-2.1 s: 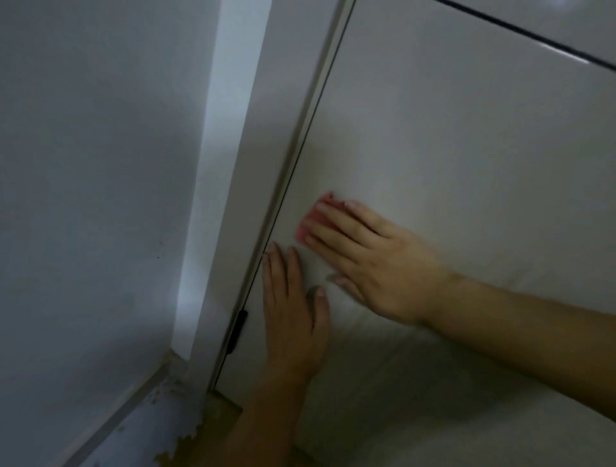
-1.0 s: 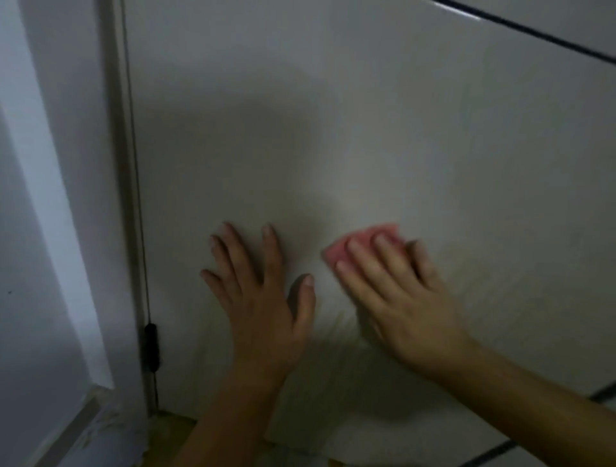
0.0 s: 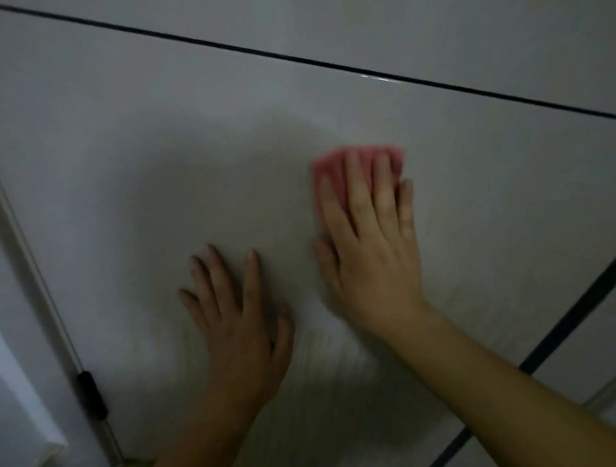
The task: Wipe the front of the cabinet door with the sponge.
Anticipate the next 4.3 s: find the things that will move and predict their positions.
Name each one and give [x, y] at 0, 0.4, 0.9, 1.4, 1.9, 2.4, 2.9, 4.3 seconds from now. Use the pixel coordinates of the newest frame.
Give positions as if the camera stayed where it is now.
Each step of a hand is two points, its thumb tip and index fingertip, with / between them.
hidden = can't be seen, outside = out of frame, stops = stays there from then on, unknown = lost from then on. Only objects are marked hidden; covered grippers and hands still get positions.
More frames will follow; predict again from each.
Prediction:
pink sponge: [356, 178] [455, 166] [438, 258] [540, 281] outside outside outside [395, 336]
left hand: [284, 305]/[250, 251] [309, 303]/[278, 244] [338, 310]/[297, 250] [381, 349]/[377, 281] [463, 333]/[474, 269] [483, 345]/[485, 276] [480, 340]/[493, 275] [311, 360]/[303, 293]
right hand: [321, 227]/[331, 165] [388, 217]/[437, 151] [391, 296]/[425, 245] [486, 301]/[548, 265] [585, 281]/outside outside [615, 298]/outside [364, 369]/[383, 329]

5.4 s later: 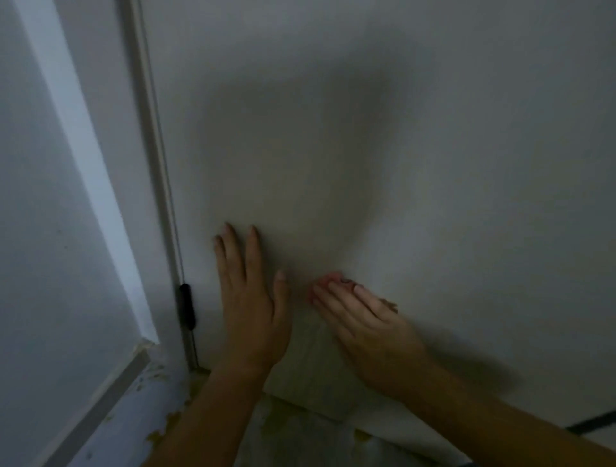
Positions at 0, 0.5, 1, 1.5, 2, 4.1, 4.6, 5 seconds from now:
pink sponge: [332, 288] [251, 247] [247, 238] [240, 282] [256, 258] [217, 346] [240, 346] [263, 346]
left hand: [277, 269]/[247, 227] [211, 280]/[192, 245] [250, 247]/[210, 220] [236, 284]/[199, 271] [273, 271]/[233, 255] [221, 347]/[204, 351] unknown
right hand: [340, 333]/[320, 288] [280, 289]/[243, 249] [313, 274]/[291, 234] [320, 278]/[287, 235] [354, 297]/[327, 259] [295, 356]/[277, 316] [295, 359]/[283, 323] [311, 365]/[296, 326]

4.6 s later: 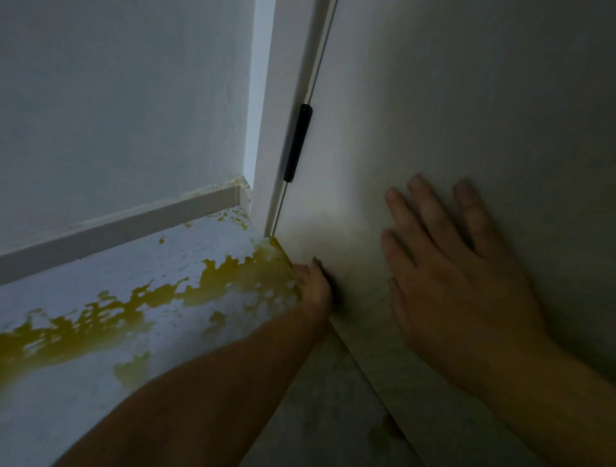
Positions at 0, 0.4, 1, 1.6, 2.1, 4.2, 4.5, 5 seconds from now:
pink sponge: [325, 231] [352, 242] [414, 266] outside [482, 350] outside outside outside
right hand: [393, 275]/[401, 223] [413, 295]/[417, 237] [570, 394]/[562, 312] outside outside outside outside outside

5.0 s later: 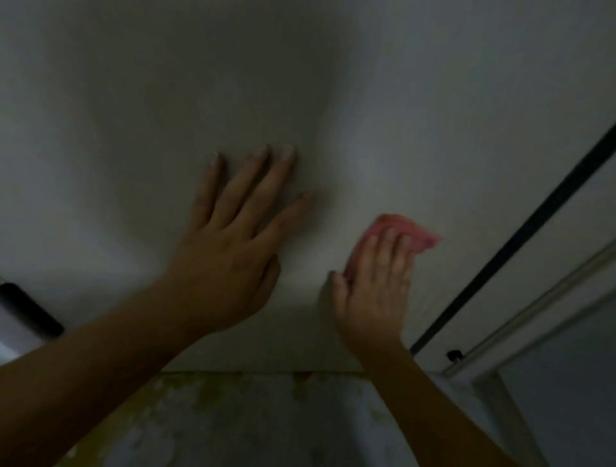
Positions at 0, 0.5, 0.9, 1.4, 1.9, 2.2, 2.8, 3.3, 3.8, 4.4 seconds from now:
pink sponge: [388, 239] [457, 224] [555, 225] outside [576, 239] [480, 320] [456, 337] [422, 354] [439, 343] [487, 236]
left hand: [271, 239]/[298, 183] [327, 232]/[367, 156] [426, 228]/[467, 165] [477, 193]/[522, 122] [452, 261]/[485, 209] [413, 298]/[447, 259] [421, 307]/[450, 265] [417, 304]/[452, 267] [411, 310]/[445, 273] [356, 245]/[378, 190]
right hand: [338, 266]/[379, 227] [410, 233]/[478, 208] [514, 225]/[583, 215] [610, 160]/outside [529, 233]/[591, 228] [457, 316]/[498, 319] [449, 331]/[471, 336] [418, 341]/[427, 346] [432, 328]/[456, 338] [422, 245]/[476, 233]

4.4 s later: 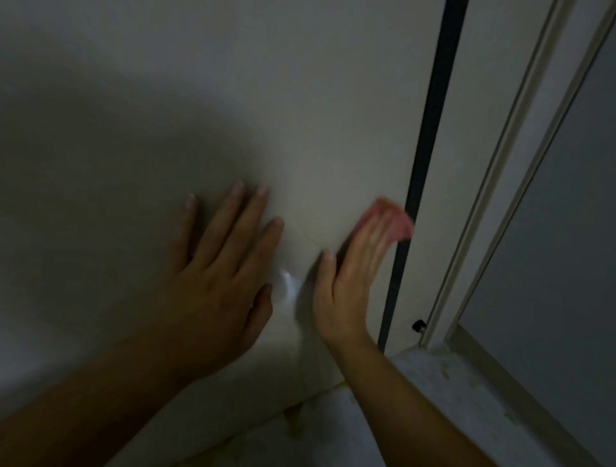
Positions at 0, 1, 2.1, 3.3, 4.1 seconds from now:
pink sponge: [383, 221] [273, 259] [350, 335] [346, 368] [286, 315]
left hand: [266, 278]/[267, 220] [203, 279]/[187, 211] [271, 336]/[283, 286] [270, 337]/[282, 288] [184, 368]/[189, 313]
right hand: [334, 250]/[376, 222] [271, 314]/[246, 270] [319, 342]/[354, 323] [348, 359]/[367, 359] [226, 343]/[273, 304]

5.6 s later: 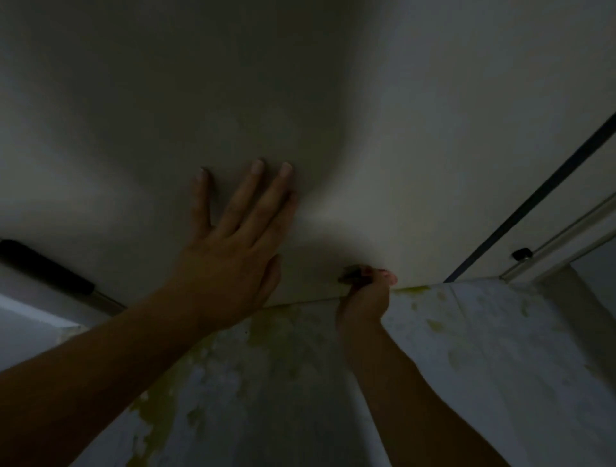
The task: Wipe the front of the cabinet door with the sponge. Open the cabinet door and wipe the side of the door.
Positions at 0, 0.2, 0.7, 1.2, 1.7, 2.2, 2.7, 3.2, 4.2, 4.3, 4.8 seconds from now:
pink sponge: [366, 277] [333, 288] [333, 288] [374, 273] [440, 261] hidden hidden hidden hidden hidden hidden
left hand: [275, 251]/[287, 185] [273, 250]/[284, 182] [271, 246]/[284, 181] [276, 253]/[285, 186] [323, 256]/[305, 188] unknown
right hand: [380, 270]/[363, 264] [345, 281]/[335, 274] [358, 260]/[335, 263] [406, 247]/[386, 254] [464, 242]/[433, 258] unknown

